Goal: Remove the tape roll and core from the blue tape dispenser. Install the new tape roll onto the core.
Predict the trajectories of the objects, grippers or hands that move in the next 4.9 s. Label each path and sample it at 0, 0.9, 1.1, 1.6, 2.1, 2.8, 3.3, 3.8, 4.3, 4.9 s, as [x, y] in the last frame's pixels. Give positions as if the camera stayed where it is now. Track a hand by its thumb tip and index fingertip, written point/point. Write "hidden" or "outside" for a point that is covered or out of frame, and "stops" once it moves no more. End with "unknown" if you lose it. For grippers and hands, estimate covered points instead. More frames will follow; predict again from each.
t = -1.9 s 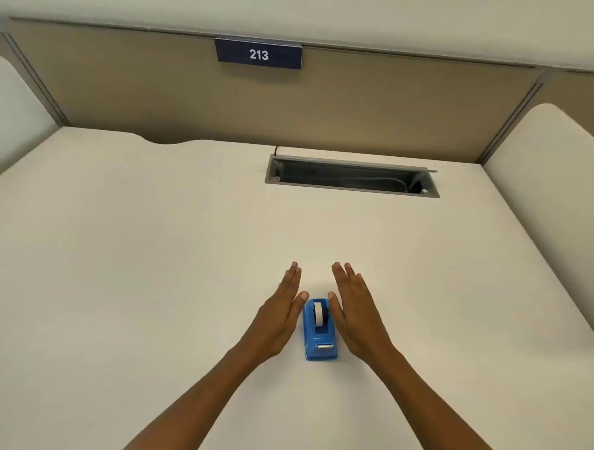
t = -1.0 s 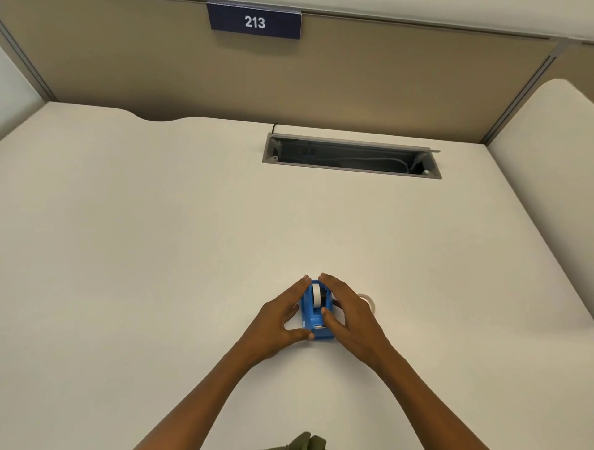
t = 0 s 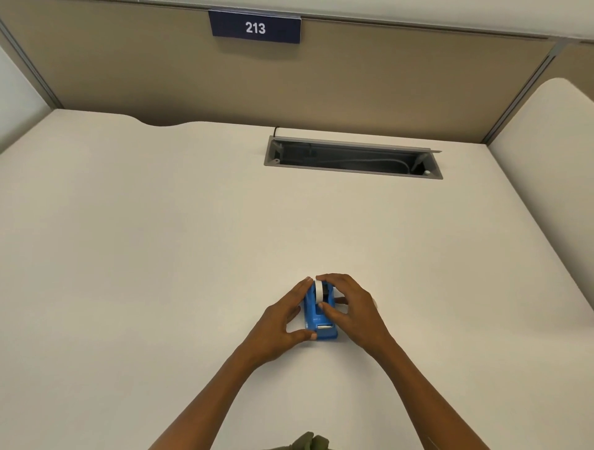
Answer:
small white tape roll: [319, 291] [330, 279] [322, 285] [322, 281] [319, 275] [302, 251] [307, 237] [305, 240] [304, 245] [303, 247]
black dispenser core: [326, 292] [335, 280] [330, 285] [329, 281] [325, 275] [333, 272] stops
left hand: [318, 331]/[311, 279] [319, 308]/[311, 264] [325, 303]/[323, 265] [327, 297]/[321, 265] [324, 289]/[319, 262] [310, 259]/[304, 242] [312, 247]/[304, 221] [309, 251]/[302, 226] [307, 256]/[303, 229] [310, 254]/[306, 231]
right hand: [320, 301]/[319, 277] [329, 292]/[332, 265] [324, 296]/[324, 272] [330, 290]/[328, 270] [326, 282]/[325, 267] [333, 284]/[336, 262] stops

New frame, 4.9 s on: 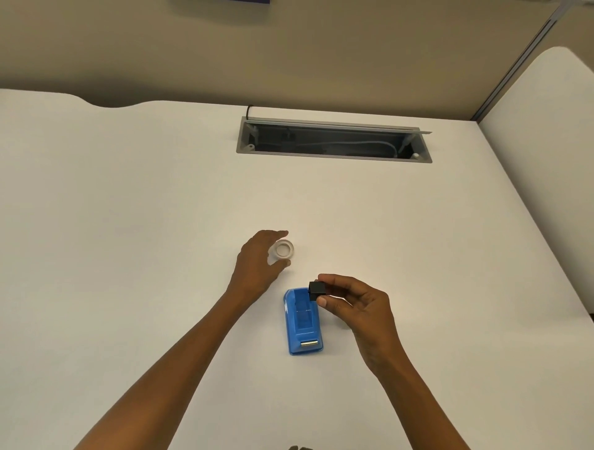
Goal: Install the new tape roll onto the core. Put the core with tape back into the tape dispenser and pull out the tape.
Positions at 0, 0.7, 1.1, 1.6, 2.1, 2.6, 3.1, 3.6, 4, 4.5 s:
black dispenser core: [317, 290] [313, 298] [299, 294] [298, 297] [308, 303] [314, 309] [311, 314] [306, 339] [304, 315] [303, 305]
clear tape roll: [345, 324] [345, 324] [345, 324] [354, 313] [335, 306] [325, 312] [318, 318] [312, 344] [310, 319] [308, 306]
left hand: [291, 259]/[286, 232] [309, 307]/[312, 286] [296, 302]/[295, 285] [296, 305]/[294, 288] [305, 310]/[302, 293] [311, 317]/[310, 299] [309, 318]/[311, 301] [305, 345]/[307, 326] [298, 317]/[298, 300] [296, 306]/[280, 276]
right hand: [318, 299]/[321, 278] [316, 305]/[319, 285] [347, 303]/[349, 282] [348, 324]/[342, 294] [331, 311]/[336, 284] [328, 313]/[322, 290] [317, 322]/[313, 299] [308, 365]/[306, 321] [306, 330]/[307, 297] [305, 316]/[306, 284]

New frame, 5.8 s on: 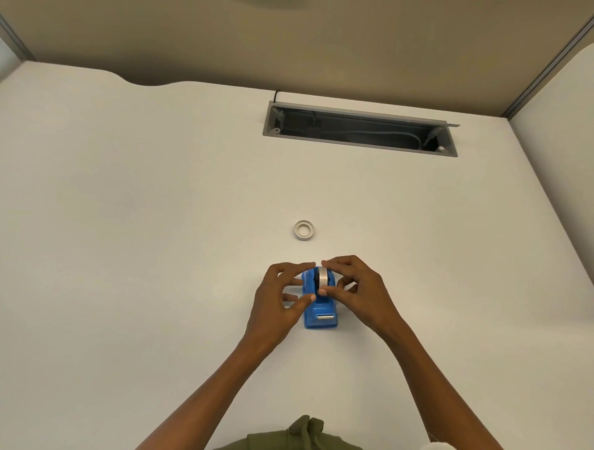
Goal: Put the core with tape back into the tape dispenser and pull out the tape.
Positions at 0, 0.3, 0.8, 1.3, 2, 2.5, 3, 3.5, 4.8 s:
left hand: [316, 291]/[311, 262] [328, 300]/[328, 269] [327, 291]/[325, 266] [325, 288]/[314, 254] [322, 290]/[319, 265] [322, 290]/[321, 265] [322, 293]/[323, 267] [322, 288]/[322, 266] [319, 287]/[320, 267]
right hand: [319, 286]/[321, 260] [319, 284]/[331, 260] [326, 287]/[322, 278] [333, 277]/[320, 267] [334, 275]/[323, 260] [337, 284]/[324, 273] [335, 277]/[325, 264] [322, 288]/[322, 264] [323, 279]/[322, 266]

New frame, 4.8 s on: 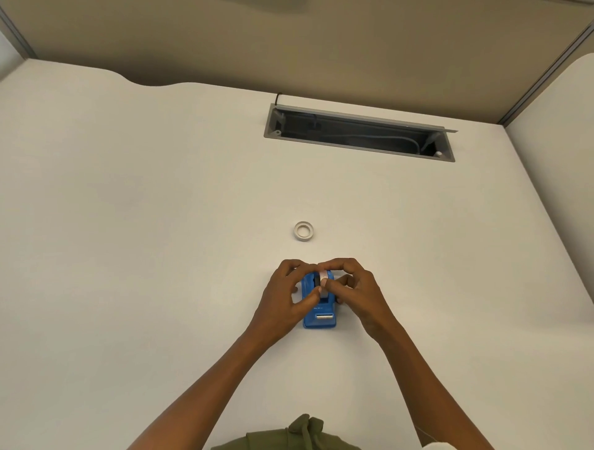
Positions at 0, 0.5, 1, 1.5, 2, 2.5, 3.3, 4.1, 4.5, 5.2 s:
right hand: [323, 279]/[322, 266] [321, 271]/[320, 266] [324, 266]/[326, 263] [328, 280]/[319, 267] [323, 282]/[318, 266] [322, 271]/[319, 265] [321, 275]/[318, 265] [319, 278]/[320, 270] [324, 273]/[322, 270] [326, 274]/[324, 273]

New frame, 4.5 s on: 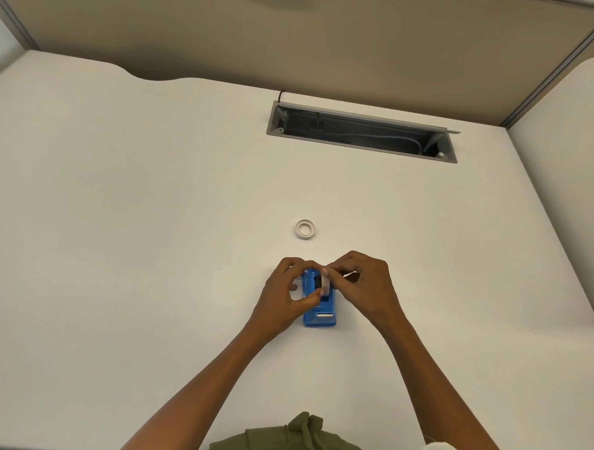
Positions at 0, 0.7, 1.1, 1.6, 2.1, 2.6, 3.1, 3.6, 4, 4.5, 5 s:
left hand: [322, 290]/[322, 265] [323, 290]/[321, 265] [326, 292]/[322, 261] [331, 327]/[319, 258] [335, 311]/[330, 266] [329, 295]/[321, 258] [328, 289]/[325, 257] [323, 293]/[320, 266] [313, 279]/[316, 265] [315, 275]/[313, 258] [333, 290]/[311, 248]
right hand: [325, 272]/[323, 268] [327, 272]/[326, 272] [333, 268]/[330, 266] [337, 293]/[336, 289] [332, 301]/[332, 295] [329, 272]/[328, 272] [332, 270]/[329, 265] [330, 271]/[330, 267] [330, 267]/[330, 265] [326, 263]/[326, 264] [326, 262]/[326, 265]

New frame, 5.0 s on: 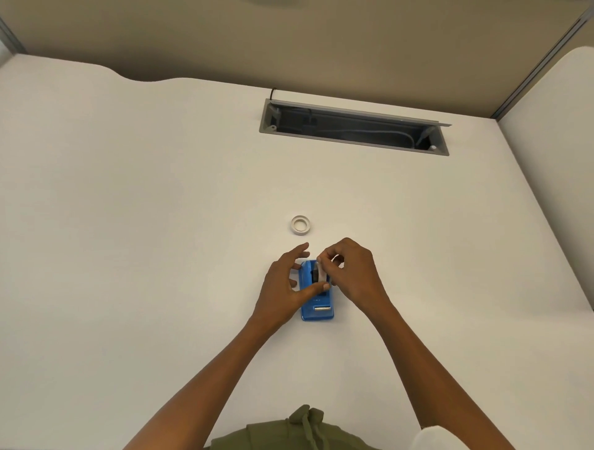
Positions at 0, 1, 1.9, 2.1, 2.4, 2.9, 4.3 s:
left hand: [329, 283]/[307, 243] [326, 284]/[318, 254] [328, 283]/[321, 254] [327, 285]/[322, 255] [327, 302]/[312, 247] [322, 318]/[310, 255] [306, 265]/[299, 212]
right hand: [322, 256]/[322, 259] [327, 259]/[326, 263] [334, 278]/[330, 282] [337, 280]/[330, 277] [343, 296]/[338, 288] [335, 304]/[333, 306] [395, 270]/[390, 266]

